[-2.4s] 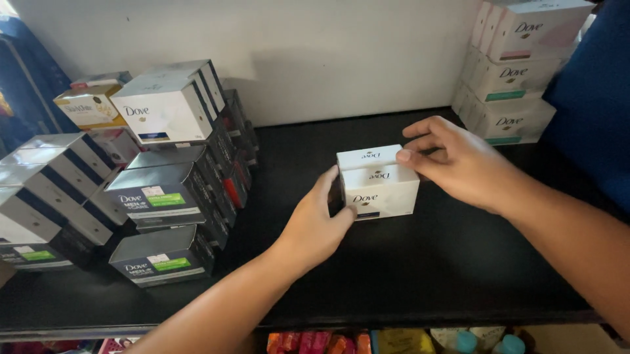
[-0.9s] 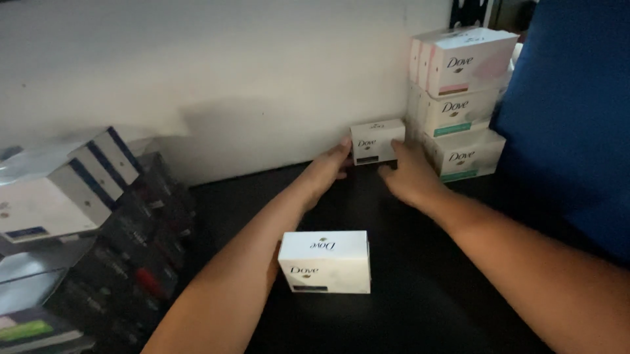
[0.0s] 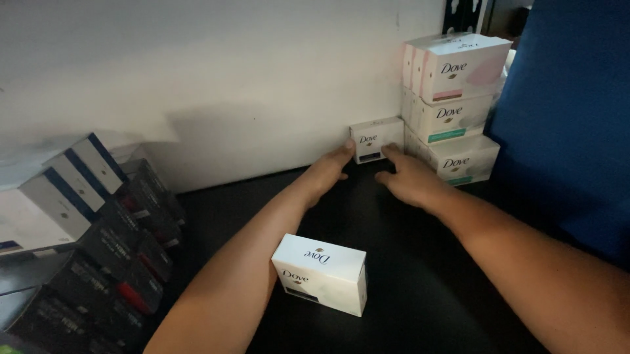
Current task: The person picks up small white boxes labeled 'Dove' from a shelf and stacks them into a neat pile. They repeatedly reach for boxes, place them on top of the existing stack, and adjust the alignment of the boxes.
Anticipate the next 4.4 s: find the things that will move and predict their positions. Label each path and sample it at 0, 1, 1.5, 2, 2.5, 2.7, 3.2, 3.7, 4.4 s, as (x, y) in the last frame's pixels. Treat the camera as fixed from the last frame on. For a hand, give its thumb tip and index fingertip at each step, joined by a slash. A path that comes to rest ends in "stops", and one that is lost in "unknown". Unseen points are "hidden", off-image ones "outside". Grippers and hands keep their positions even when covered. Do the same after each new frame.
white Dove soap box: (377, 140) (369, 130) stops
white Dove soap box: (321, 274) (321, 274) (321, 274) (300, 272) (319, 246) (336, 212) (376, 155) (379, 141) (378, 141)
left hand: (351, 141)/(355, 148) (347, 146)/(354, 157) (266, 204)/(292, 208) (230, 330)/(252, 248) (268, 283)/(258, 237) (304, 237)/(287, 208) (361, 169)/(339, 148) (363, 161)/(347, 147) (360, 160)/(350, 150)
right hand: (378, 176)/(384, 146) (374, 186)/(374, 167) (294, 233)/(320, 220) (308, 337)/(313, 262) (327, 284)/(342, 241) (345, 227)/(358, 190) (385, 193)/(399, 180) (378, 194)/(384, 162) (377, 192)/(385, 148)

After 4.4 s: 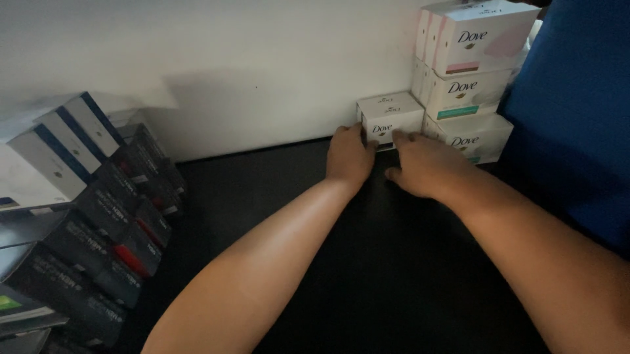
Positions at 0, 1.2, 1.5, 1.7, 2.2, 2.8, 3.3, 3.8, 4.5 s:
white Dove soap box: (30, 172) (30, 172) (30, 172) (30, 172) (30, 172) (14, 162) (67, 141) (288, 175) (369, 198)
left hand: (373, 143)/(364, 132) outside/(152, 327) outside outside outside outside outside (179, 303)/(99, 183) (329, 242)/(303, 178)
right hand: (389, 176)/(400, 132) (239, 350)/(241, 298) outside/(79, 318) outside outside outside outside/(20, 99) (290, 203)/(313, 138) (374, 208)/(395, 172)

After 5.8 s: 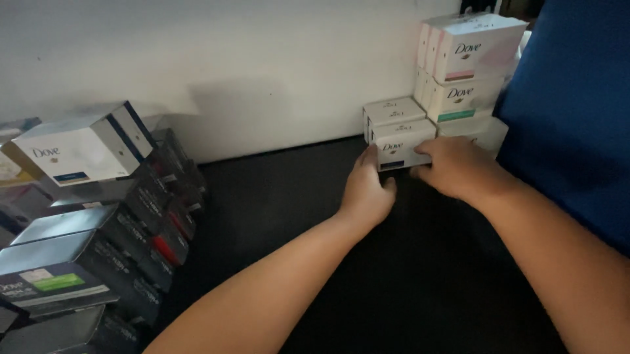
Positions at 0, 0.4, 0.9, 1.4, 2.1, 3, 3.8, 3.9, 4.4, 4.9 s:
white Dove soap box: (405, 145) (405, 139) (406, 138) (407, 140) (418, 141) stops
white Dove soap box: (74, 149) (74, 149) (74, 149) (74, 149) (74, 149) (74, 149) (74, 149) (74, 149) (87, 149) (94, 136)
left hand: (391, 177)/(372, 143) (387, 175)/(385, 152) (389, 176)/(381, 148) (386, 175)/(380, 150) (363, 249)/(358, 219) outside/(8, 278) (36, 177)/outside (44, 175)/outside (54, 180)/(25, 147) (51, 188)/outside
right hand: (414, 173)/(420, 152) (408, 184)/(413, 150) (411, 174)/(424, 139) (413, 180)/(425, 153) (370, 239)/(362, 203) (105, 326)/(84, 251) (93, 195)/(74, 104) (101, 195)/(89, 113) (107, 197)/(118, 115) (113, 170)/(128, 107)

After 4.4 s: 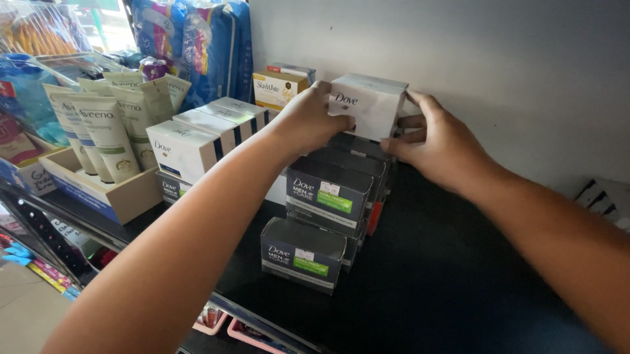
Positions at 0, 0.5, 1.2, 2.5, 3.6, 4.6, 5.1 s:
white Dove soap box: (365, 109) (392, 103) (515, 179) outside outside outside outside
left hand: (352, 122)/(333, 92) (380, 129)/(346, 75) (502, 272)/(458, 158) (614, 256)/(609, 215) (620, 272)/(626, 237) (618, 266)/(617, 234) (615, 265)/(614, 233)
right hand: (383, 150)/(412, 95) (410, 133)/(434, 93) (529, 211)/(542, 146) outside outside outside outside

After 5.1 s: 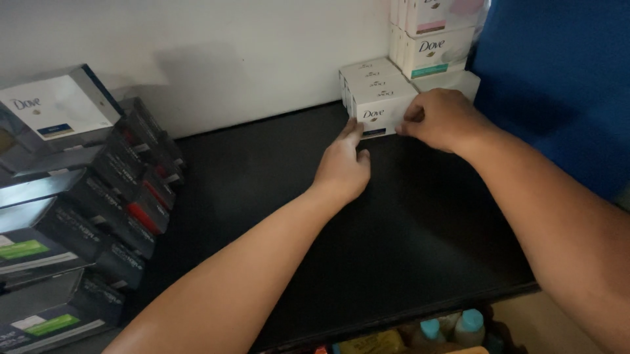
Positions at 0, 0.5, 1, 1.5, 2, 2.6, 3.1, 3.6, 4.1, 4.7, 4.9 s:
white Dove soap box: (385, 113) (403, 110) stops
white Dove soap box: (60, 104) (60, 104) (60, 104) (60, 104) (60, 104) (39, 86) (27, 71) (308, 86) (399, 86) (420, 137) (420, 133)
left hand: (364, 151)/(360, 123) (353, 194)/(348, 156) (158, 343)/(152, 258) outside outside outside outside (236, 151)/(184, 98) (381, 114)/(344, 89) (387, 166)/(377, 139) (397, 177)/(387, 142)
right hand: (398, 130)/(411, 121) (364, 162)/(364, 153) (256, 287)/(260, 257) (55, 172)/(36, 140) (32, 123)/outside (33, 96)/(48, 37) (38, 92)/(39, 34) (340, 87)/(333, 27) (421, 82)/(432, 23) (431, 140)/(442, 117) (438, 134)/(450, 108)

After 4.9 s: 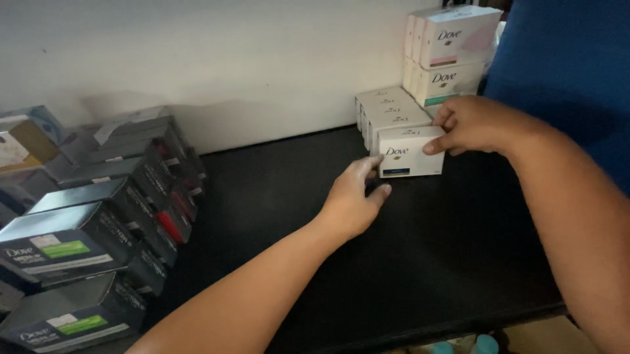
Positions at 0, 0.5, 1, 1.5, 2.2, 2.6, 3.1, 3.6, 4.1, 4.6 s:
white Dove soap box: (411, 151) (409, 150) (408, 153) (396, 165) (396, 165) (396, 165) hidden hidden hidden hidden
left hand: (388, 188)/(380, 157) (392, 196)/(387, 160) (390, 198)/(382, 165) (366, 182)/(359, 157) (298, 256)/(289, 240) outside outside outside outside outside
right hand: (426, 152)/(436, 130) (421, 154)/(440, 120) (421, 157)/(440, 118) (379, 161)/(391, 137) (315, 233)/(322, 210) outside/(157, 326) outside outside outside outside

